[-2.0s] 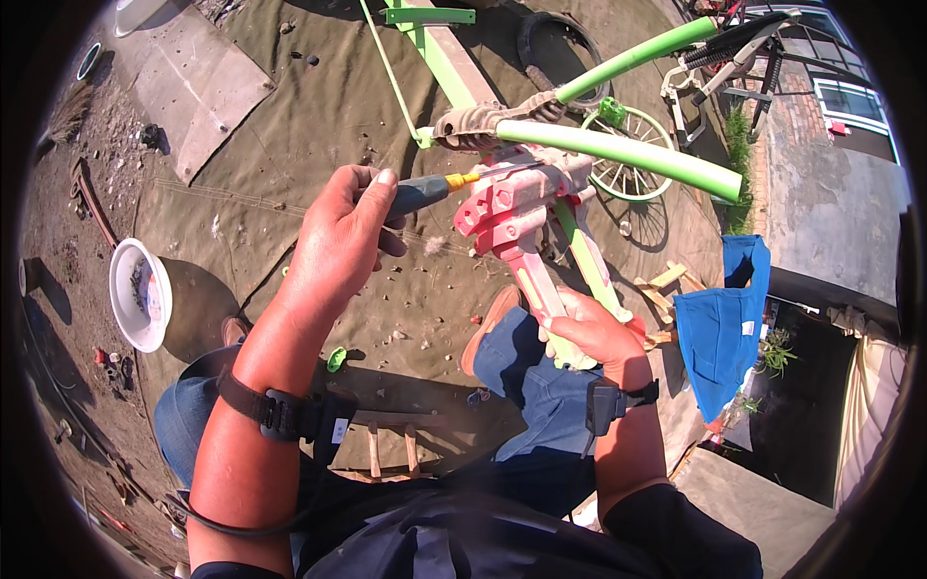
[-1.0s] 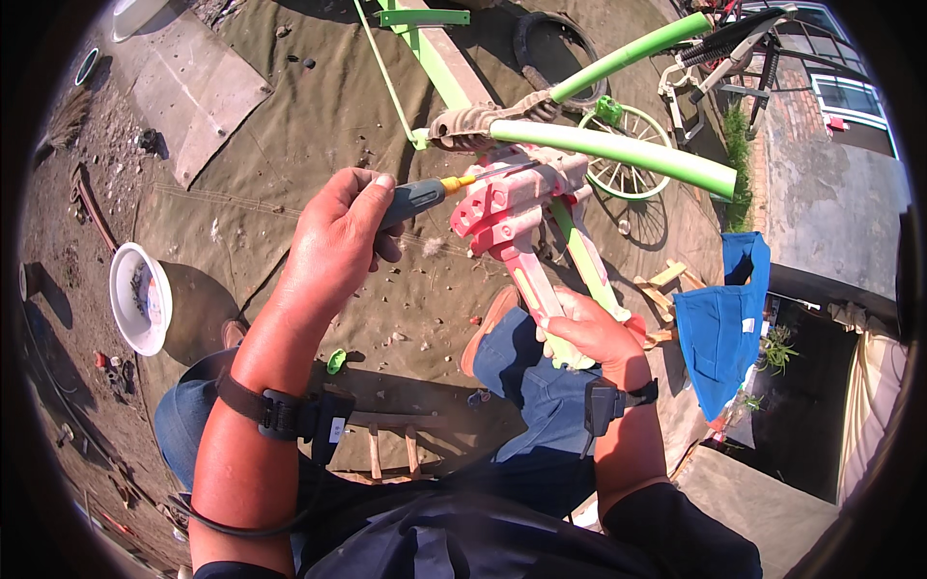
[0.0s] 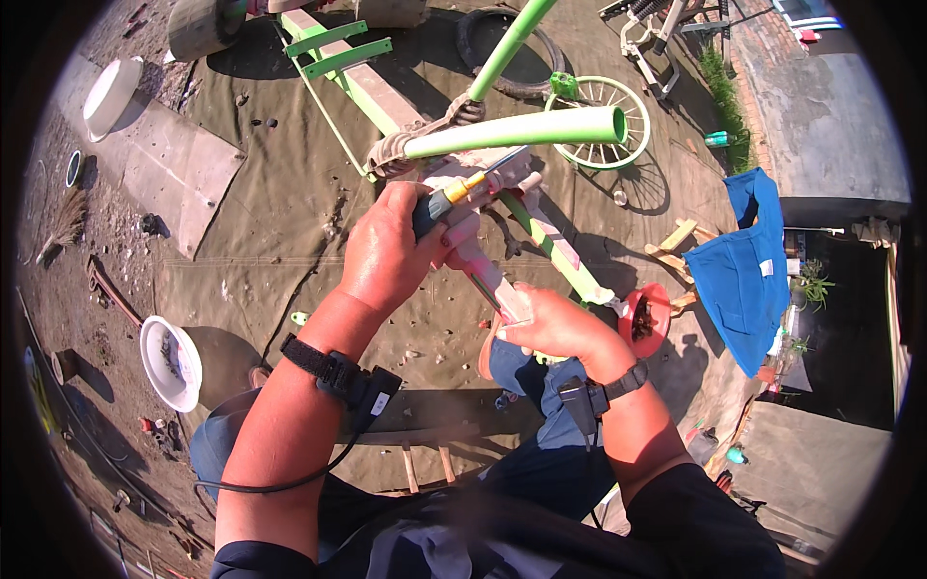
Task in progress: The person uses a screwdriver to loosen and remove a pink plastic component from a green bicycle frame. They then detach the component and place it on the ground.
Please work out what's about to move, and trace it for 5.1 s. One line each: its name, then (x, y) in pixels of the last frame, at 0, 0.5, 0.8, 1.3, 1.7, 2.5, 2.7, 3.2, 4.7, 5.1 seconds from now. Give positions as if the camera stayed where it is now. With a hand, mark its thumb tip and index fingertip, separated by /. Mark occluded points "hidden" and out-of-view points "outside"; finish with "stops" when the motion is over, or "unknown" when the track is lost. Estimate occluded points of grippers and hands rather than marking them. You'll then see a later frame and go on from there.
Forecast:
screwdriver with gray and yellow handle: (459, 190) (466, 209) (455, 199) (371, 245) (378, 238) (421, 191) (421, 178) (368, 104) (414, 92) (417, 94)
green bicycle frame with pink fork cover: (435, 156) (432, 158) (434, 159) (450, 155) (462, 108) outside outside outside outside outside
left hand: (435, 231)/(421, 200) (426, 235)/(419, 206) (432, 232)/(414, 209) (391, 281)/(374, 283) (409, 269)/(396, 273) (437, 256)/(416, 235) (434, 247)/(406, 200) (372, 180)/(348, 123) (413, 155)/(408, 104) (414, 158)/(412, 108)
right hand: (500, 332)/(502, 304) (503, 333)/(501, 315) (502, 332)/(499, 305) (527, 312)/(529, 277) (617, 301)/(596, 237) (840, 81)/(801, 6) unknown

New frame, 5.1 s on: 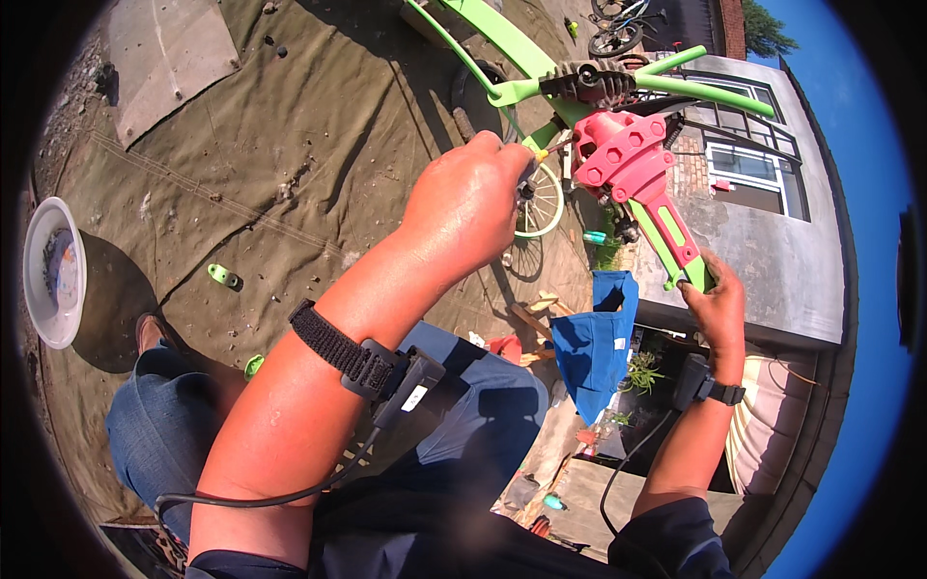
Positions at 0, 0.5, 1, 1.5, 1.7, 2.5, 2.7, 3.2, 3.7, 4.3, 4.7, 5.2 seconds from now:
screwdriver with gray and yellow handle: (537, 158) (455, 209) hidden hidden hidden hidden hidden hidden hidden hidden (369, 268) hidden
green bicycle frame with pink fork cover: (589, 113) (564, 115) (478, 112) (451, 85) (448, 80) (422, 66) (441, 59) (421, 52) (413, 80) (406, 87) (424, 80) (463, 120)
left hand: (505, 194)/(524, 161) (461, 255)/(453, 253) (500, 270)/(524, 292) (475, 269)/(502, 289) (472, 268)/(498, 288) (441, 266)/(471, 282) (422, 256)/(453, 270) (428, 265)/(463, 271) (429, 286)/(455, 288) (398, 279)/(413, 281) (400, 282)/(404, 284) (367, 295)/(364, 288)
right hand: (685, 288)/(697, 253) (654, 306)/(669, 267) (499, 343)/(516, 296) (434, 329)/(460, 285) (429, 331)/(454, 285) (368, 342)/(383, 256) (360, 322)/(342, 260) (362, 359)/(351, 352) (359, 397)/(350, 381) (579, 63)/(583, 50) (592, 141)/(613, 129) (536, 269)/(549, 268)

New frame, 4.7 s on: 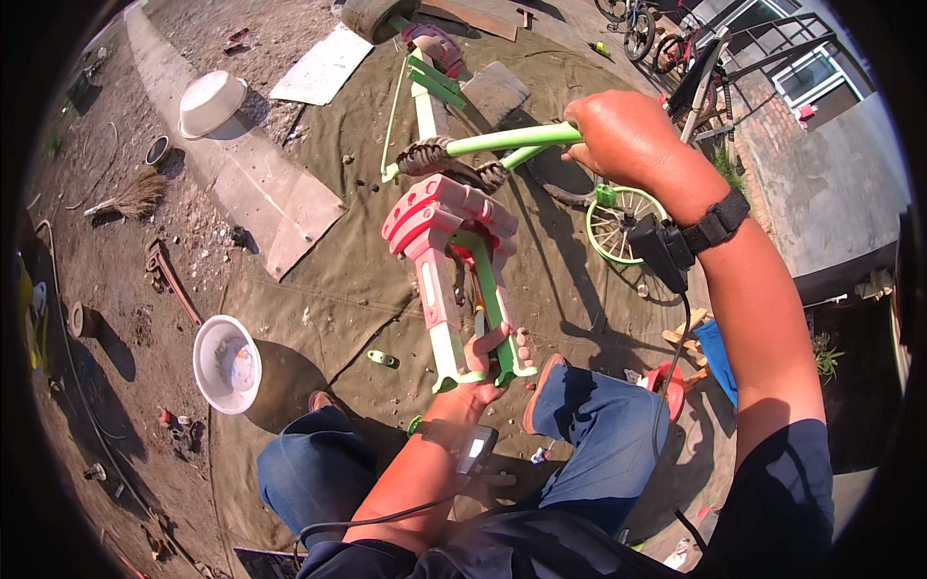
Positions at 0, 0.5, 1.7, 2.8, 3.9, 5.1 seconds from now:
screwdriver with gray and yellow handle: (479, 321) hidden (390, 345) (359, 298) (400, 282) (404, 280)
green bicycle frame with pink fork cover: (449, 179) (505, 189) (449, 255) (441, 270) stops
left hand: (505, 325)/(512, 327) (485, 343)/(484, 339) (414, 362)/(403, 343) (383, 321)/(372, 320) (389, 302)/(386, 279) (390, 294)/(384, 276)
right hand: (576, 157)/(588, 136) (619, 281)/(634, 276) (517, 333)/(528, 340) (501, 343)/(512, 347) (513, 349)/(522, 348) (516, 346)/(518, 349)

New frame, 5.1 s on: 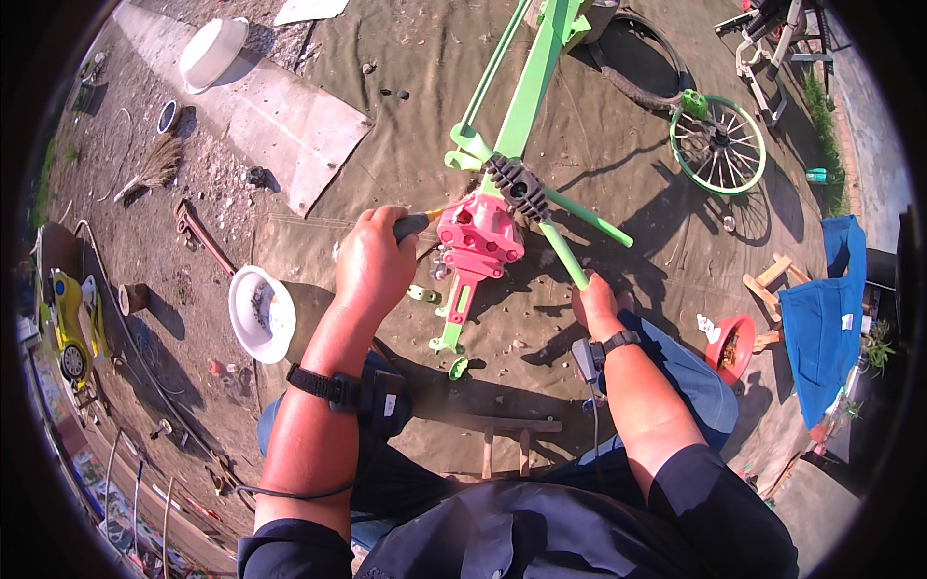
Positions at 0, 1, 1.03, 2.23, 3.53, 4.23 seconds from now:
screwdriver with gray and yellow handle: (426, 219) (448, 216) (445, 215) (443, 209) (400, 188) (469, 290)
left hand: (408, 239)/(401, 216) (448, 238)/(438, 201) (443, 236)/(433, 200) (443, 215)/(422, 174) (390, 195)/(372, 173) (451, 218)/(433, 253)

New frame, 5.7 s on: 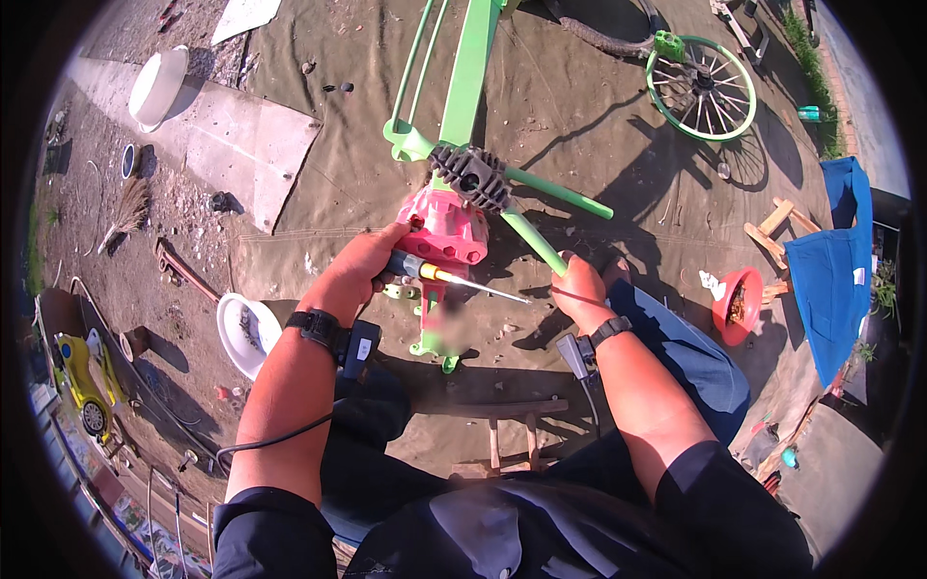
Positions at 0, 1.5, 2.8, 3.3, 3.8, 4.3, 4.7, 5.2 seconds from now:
screwdriver with gray and yellow handle: (432, 272) (359, 242) (347, 235) (343, 238) (349, 236) (360, 239) (363, 243) (367, 244)
left hand: (404, 222)/(408, 249) (353, 255)/(338, 241) (313, 231)/(311, 239) (313, 240)/(305, 238) (329, 249)/(311, 239) (348, 268)/(340, 238) (358, 265)/(340, 244) (381, 276)/(371, 247)

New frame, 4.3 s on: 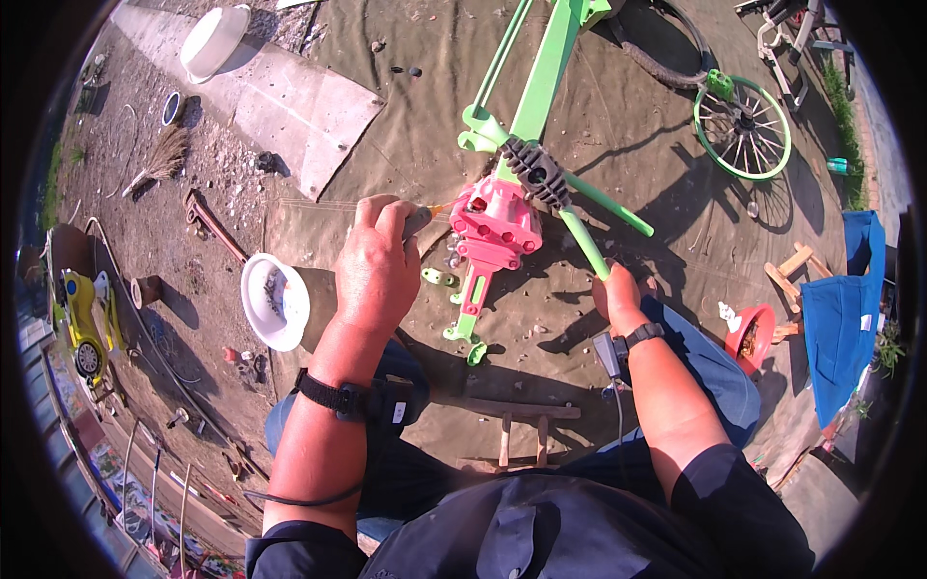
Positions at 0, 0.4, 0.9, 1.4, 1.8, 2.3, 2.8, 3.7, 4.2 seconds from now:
left hand: (408, 241)/(407, 210) (419, 240)/(404, 216) (443, 253)/(438, 223) (444, 241)/(423, 206) (438, 232)/(421, 192) (429, 228)/(408, 194) (436, 223)/(411, 191) (434, 220)/(411, 188) (416, 202)/(395, 196)

